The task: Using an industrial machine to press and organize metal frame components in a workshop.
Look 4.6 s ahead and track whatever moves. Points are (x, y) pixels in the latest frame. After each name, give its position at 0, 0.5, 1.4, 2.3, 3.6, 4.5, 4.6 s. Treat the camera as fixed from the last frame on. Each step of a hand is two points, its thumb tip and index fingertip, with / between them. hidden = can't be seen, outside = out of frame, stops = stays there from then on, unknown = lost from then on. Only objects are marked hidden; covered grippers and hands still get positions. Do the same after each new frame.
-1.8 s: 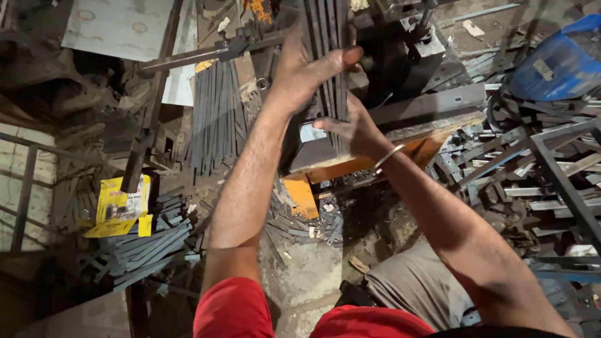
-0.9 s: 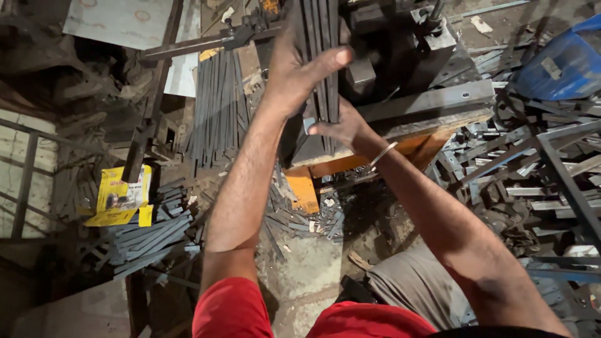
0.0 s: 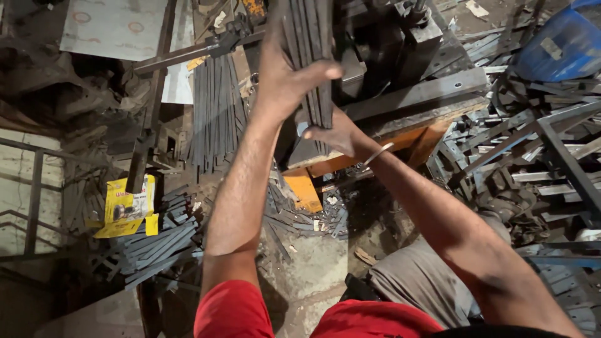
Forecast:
bundle of flat steel strips: (311, 61) (280, 113) (387, 106) (391, 96) stops
left hand: (339, 67)/outside (281, 109)/(281, 89) (348, 134)/(324, 103) (348, 132)/(316, 109) (354, 131)/(321, 98) (357, 136)/(324, 106) (351, 134)/(325, 99)
right hand: (304, 132)/(301, 110) (338, 178)/(345, 135) (424, 109)/(428, 77) (436, 113)/(441, 65) (439, 93)/(452, 43) (436, 103)/(443, 73) (436, 104)/(450, 86)

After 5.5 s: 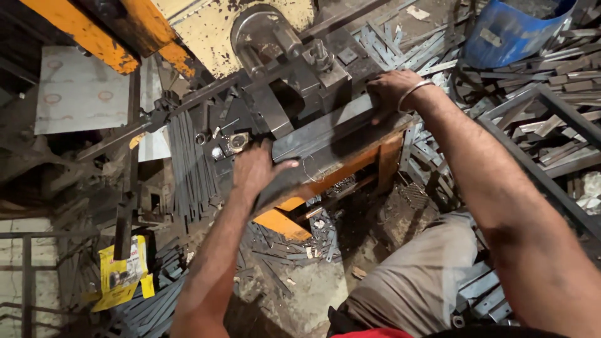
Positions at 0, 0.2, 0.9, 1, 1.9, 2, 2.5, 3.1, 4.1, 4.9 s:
left hand: (297, 167)/(265, 151) (297, 154)/(269, 149) (299, 157)/(268, 146) (298, 156)/(267, 139) (294, 152)/(268, 138) (294, 153)/(266, 137) (423, 234)/(427, 205) (584, 220)/(591, 200) (527, 179)/(514, 171) (535, 189)/(529, 176)
right hand: (375, 128)/(379, 102) (373, 125)/(379, 101) (366, 125)/(365, 88) (366, 120)/(364, 90) (363, 131)/(363, 82) (366, 134)/(366, 79) (477, 207)/(504, 192) (490, 286)/(486, 296) (450, 276)/(448, 277) (457, 269)/(456, 268)

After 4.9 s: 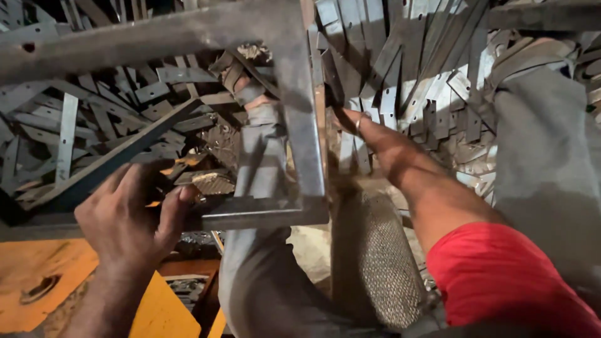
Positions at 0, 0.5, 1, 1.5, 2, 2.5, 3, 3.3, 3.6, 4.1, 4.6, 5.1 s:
bundle of flat steel strips: (332, 84) (329, 85) (342, 86) (347, 90) (348, 97) (358, 109) (365, 128) (372, 178) (383, 268) outside outside outside
left hand: (189, 182)/(162, 171) (184, 180)/(157, 171) (191, 180)/(167, 167) (189, 177)/(163, 164) (189, 178)/(166, 168) (191, 181)/(160, 172) (189, 150)/(149, 132) (172, 123)/(140, 126) (237, 269)/(206, 235) outside outside outside
right hand: (322, 144)/(321, 140) (326, 141)/(324, 135) (329, 140)/(325, 133) (330, 146)/(324, 138) (324, 153)/(316, 144) (325, 161)/(314, 152) (355, 160)/(339, 148) (373, 190)/(350, 174) (385, 302)/(380, 269) outside outside outside

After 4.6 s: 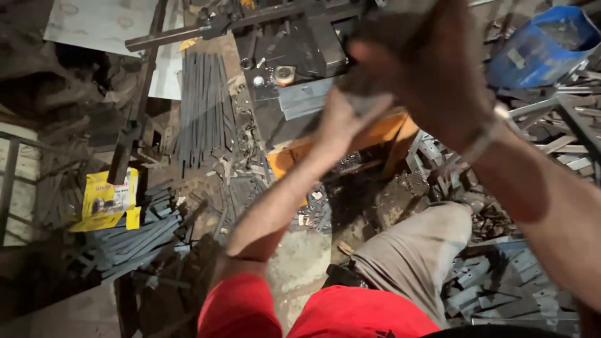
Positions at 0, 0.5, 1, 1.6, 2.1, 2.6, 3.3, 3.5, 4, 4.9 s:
bundle of flat steel strips: (385, 52) (303, 35) (289, 42) (274, 45) (381, 158) (379, 122) (368, 118) (367, 115) (360, 108) (372, 107)
left hand: (385, 107)/(383, 90) (328, 71)/(319, 47) (314, 91)/(307, 81) (305, 111)/(303, 96) (373, 227)/(370, 217) (324, 147)/(316, 127) (322, 143)/(313, 124) (323, 145)/(316, 114) (326, 130)/(313, 92) (331, 106)/(312, 78)
right hand: (357, 55)/(375, 48) (278, 35)/(300, 28) (271, 80)/(281, 10) (273, 113)/(300, 61) (359, 168)/(354, 147) (370, 136)/(361, 117) (367, 127)/(362, 107) (367, 124)/(361, 106) (394, 102)/(389, 75) (433, 71)/(440, 49)

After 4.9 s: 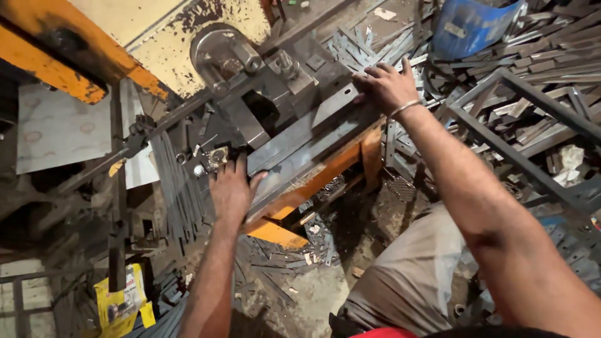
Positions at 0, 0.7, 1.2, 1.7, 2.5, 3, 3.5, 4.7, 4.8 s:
bundle of flat steel strips: (310, 156) (315, 144) stops
bundle of flat steel strips: hidden hidden hidden hidden (507, 253) (513, 281) (518, 295) (534, 290) (547, 285)
left hand: (267, 173)/(241, 152) (280, 178)/(254, 156) (525, 189)/(539, 163) (489, 183)/(480, 162) (485, 184)/(490, 163) (480, 183)/(480, 159) (466, 177)/(467, 156) (493, 184)/(494, 159) (500, 185)/(501, 162)
right hand: (356, 99)/(354, 77) (437, 156)/(459, 133) (468, 270)/(472, 278) (469, 293)/(466, 304) (500, 262)/(508, 279) (473, 288)/(476, 303) (477, 304)/(483, 318) (498, 286)/(510, 313) (508, 282)/(519, 306)

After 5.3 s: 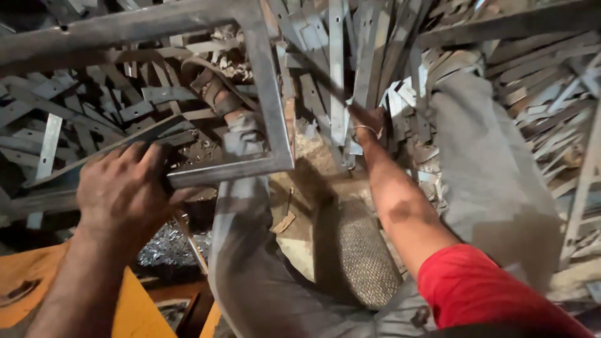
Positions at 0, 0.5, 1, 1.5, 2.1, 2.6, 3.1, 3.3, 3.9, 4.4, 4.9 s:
bundle of flat steel strips: (370, 70) (374, 71) (364, 126) (377, 273) outside outside outside outside outside outside outside
left hand: (202, 189)/(162, 153) (206, 178)/(155, 148) (204, 186)/(144, 137) (296, 246)/(348, 219) outside outside outside outside outside outside outside
right hand: (349, 108)/(379, 111) (360, 103)/(366, 110) (361, 135)/(356, 143) (377, 293)/(376, 277) outside outside outside outside outside outside outside

